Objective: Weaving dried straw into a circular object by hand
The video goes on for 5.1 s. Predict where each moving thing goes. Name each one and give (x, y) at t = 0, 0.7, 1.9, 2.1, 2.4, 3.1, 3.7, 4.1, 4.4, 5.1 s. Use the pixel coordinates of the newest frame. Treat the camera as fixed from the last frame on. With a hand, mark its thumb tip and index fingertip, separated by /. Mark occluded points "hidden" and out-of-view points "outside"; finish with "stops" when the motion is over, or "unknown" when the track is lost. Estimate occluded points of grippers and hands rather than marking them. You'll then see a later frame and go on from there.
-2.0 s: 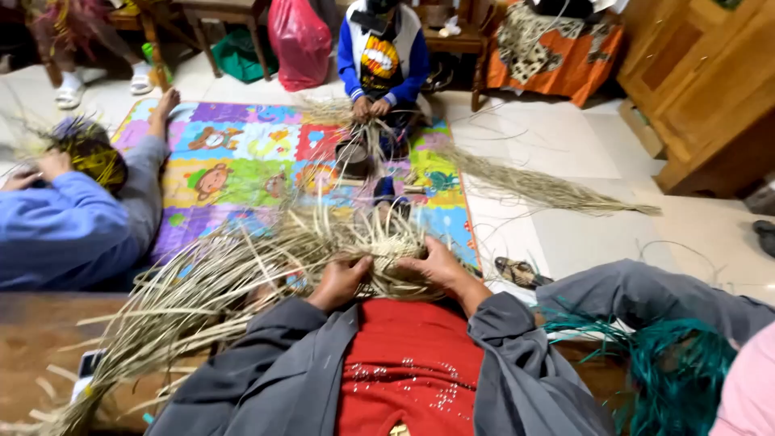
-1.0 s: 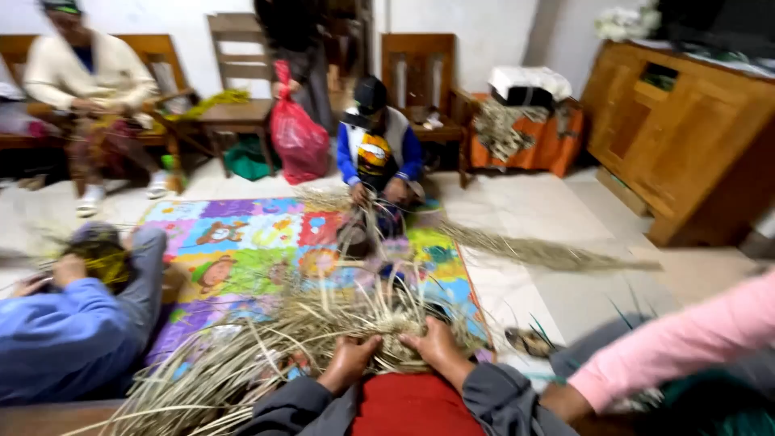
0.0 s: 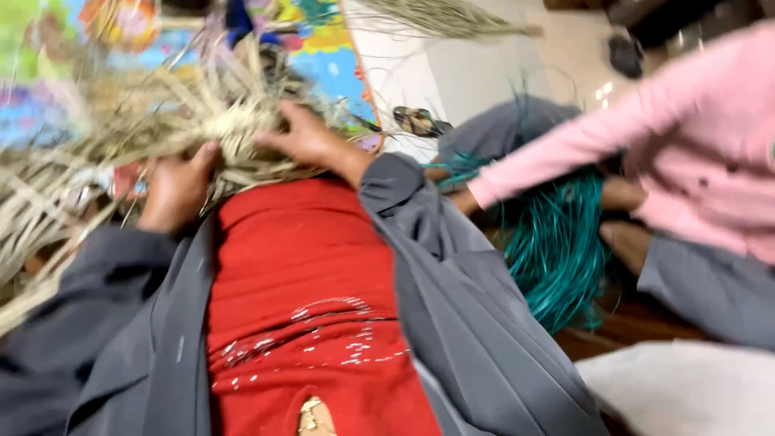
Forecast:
round woven straw piece: (242, 133) (214, 148) (297, 264) (305, 269) (295, 255) (282, 210) (309, 189) (314, 171) (314, 172) (318, 163)
left hand: (211, 146)/(214, 160) (182, 152)/(183, 150) (279, 300)/(273, 297) (286, 297)/(277, 302) (282, 285)/(277, 285) (259, 216)/(252, 216) (279, 206)/(276, 200) (288, 192)/(287, 181) (292, 193)/(290, 182) (295, 184)/(292, 172)
right hand: (259, 141)/(265, 115) (221, 145)/(233, 134) (308, 269)/(328, 230) (314, 274)/(312, 253) (306, 262)/(304, 244) (289, 216)/(297, 200) (328, 200)/(334, 175) (330, 184)/(345, 166) (329, 181)/(344, 165) (327, 172)/(343, 155)

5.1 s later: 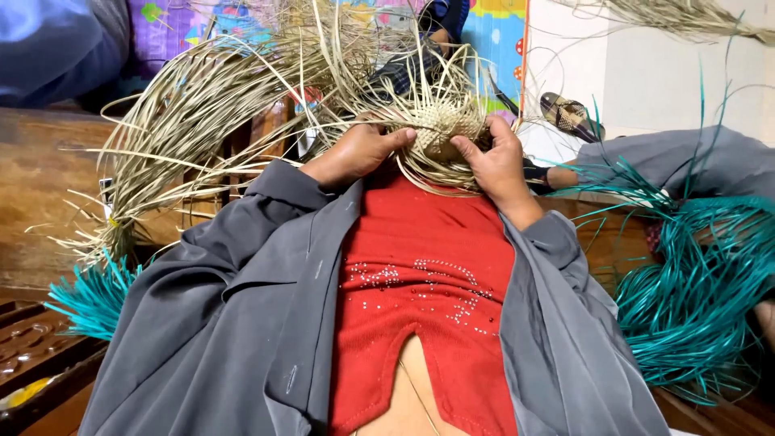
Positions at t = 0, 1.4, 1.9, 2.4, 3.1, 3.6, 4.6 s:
right hand: (446, 139)/(467, 129) (445, 141)/(463, 137) (442, 140)/(459, 136) (443, 130)/(466, 124) (446, 136)/(481, 106) (430, 117)/(432, 104) (421, 135)/(429, 131)

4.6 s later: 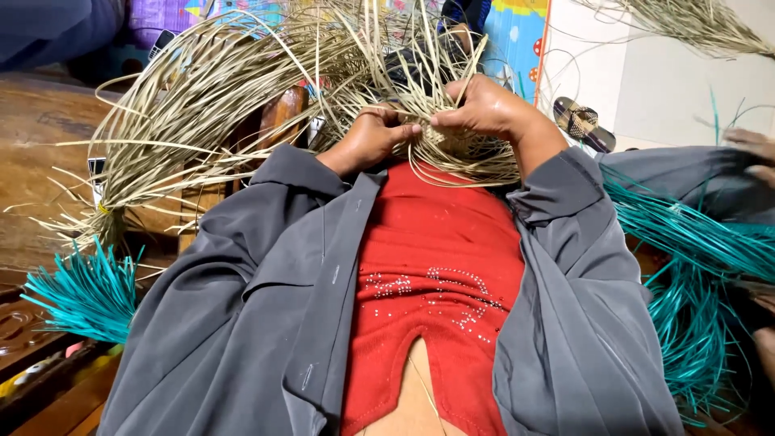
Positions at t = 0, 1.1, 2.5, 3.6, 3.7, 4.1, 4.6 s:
round woven straw piece: (451, 127) (452, 125) (434, 111) (440, 117) stops
left hand: (416, 131)/(418, 130) (407, 122)/(402, 118) (395, 110)/(391, 122) (404, 133)/(404, 127) (404, 132)/(406, 127) (402, 133)/(403, 132) (399, 134)/(396, 140)
right hand: (435, 124)/(442, 120) (437, 115)/(445, 114) (417, 153)/(422, 120) (421, 154)/(412, 137) (421, 155)/(410, 139) (425, 149)/(409, 131) (407, 126)/(399, 121)

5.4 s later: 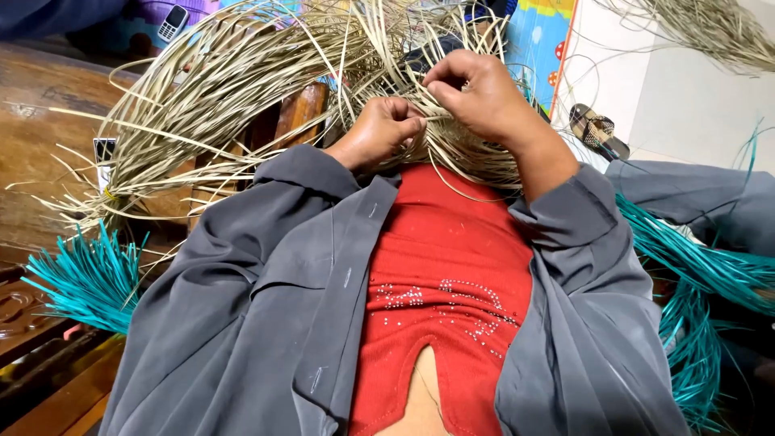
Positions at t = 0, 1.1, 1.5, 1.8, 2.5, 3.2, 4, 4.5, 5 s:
round woven straw piece: (460, 121) (459, 120) (458, 122) (458, 122) (456, 125) (457, 122) (452, 102) stops
left hand: (419, 125)/(421, 131) (420, 125)/(419, 134) (422, 125)/(420, 134) (420, 125)/(418, 133) (418, 127)/(425, 129) (424, 126)/(422, 132) (418, 111)/(410, 120) (414, 110)/(414, 110) (423, 110)/(415, 115)
right hand: (438, 90)/(429, 86) (423, 99)/(423, 99) (429, 108)/(432, 107) (424, 113)/(437, 113) (407, 105)/(418, 106) (419, 109)/(430, 111) (418, 151)/(425, 150) (419, 148)/(429, 147) (404, 161)/(407, 159)

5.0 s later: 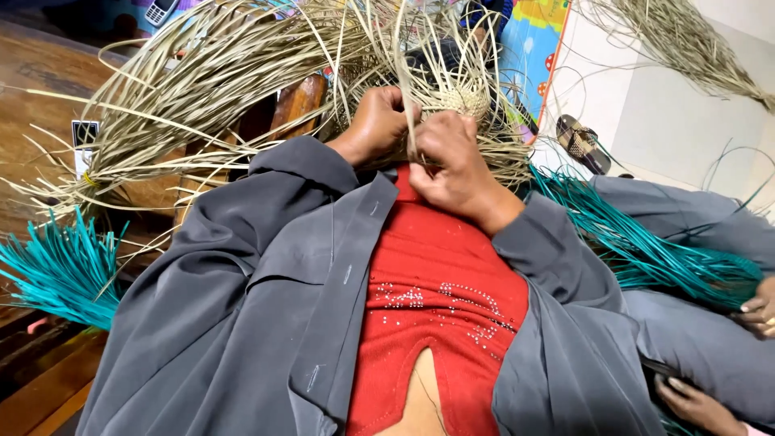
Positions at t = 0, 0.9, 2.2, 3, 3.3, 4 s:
left hand: (425, 112)/(416, 117) (423, 121)/(421, 127) (420, 126)/(424, 121) (427, 130)/(427, 131) stops
right hand: (408, 161)/(412, 158) (446, 146)/(437, 133) (442, 145)/(435, 136) (440, 134)/(436, 131) (439, 139)/(438, 130) (437, 139)/(439, 132)

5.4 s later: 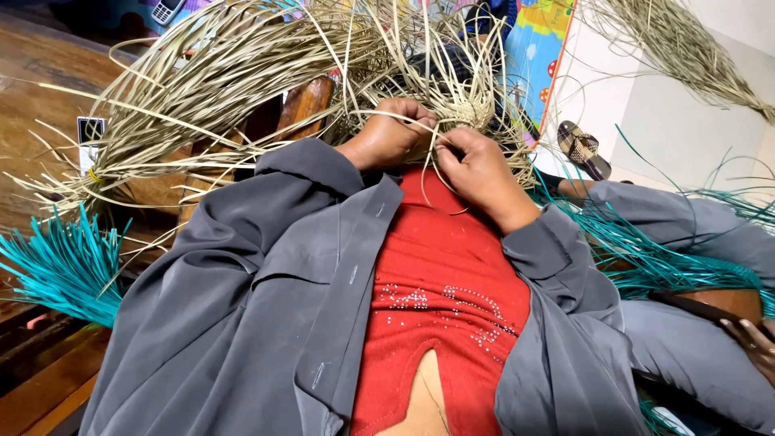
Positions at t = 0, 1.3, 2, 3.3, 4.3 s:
round woven straw piece: (463, 109) (457, 118) (454, 121) (464, 128) (464, 133)
left hand: (429, 127)/(431, 127) (418, 118)/(410, 125) (421, 118)/(410, 127) (433, 134)/(426, 140) (434, 136)/(429, 141)
right hand: (438, 152)/(434, 145) (454, 215)/(452, 201) (463, 166)/(468, 160) (446, 122)/(448, 122) (443, 107)/(447, 124)

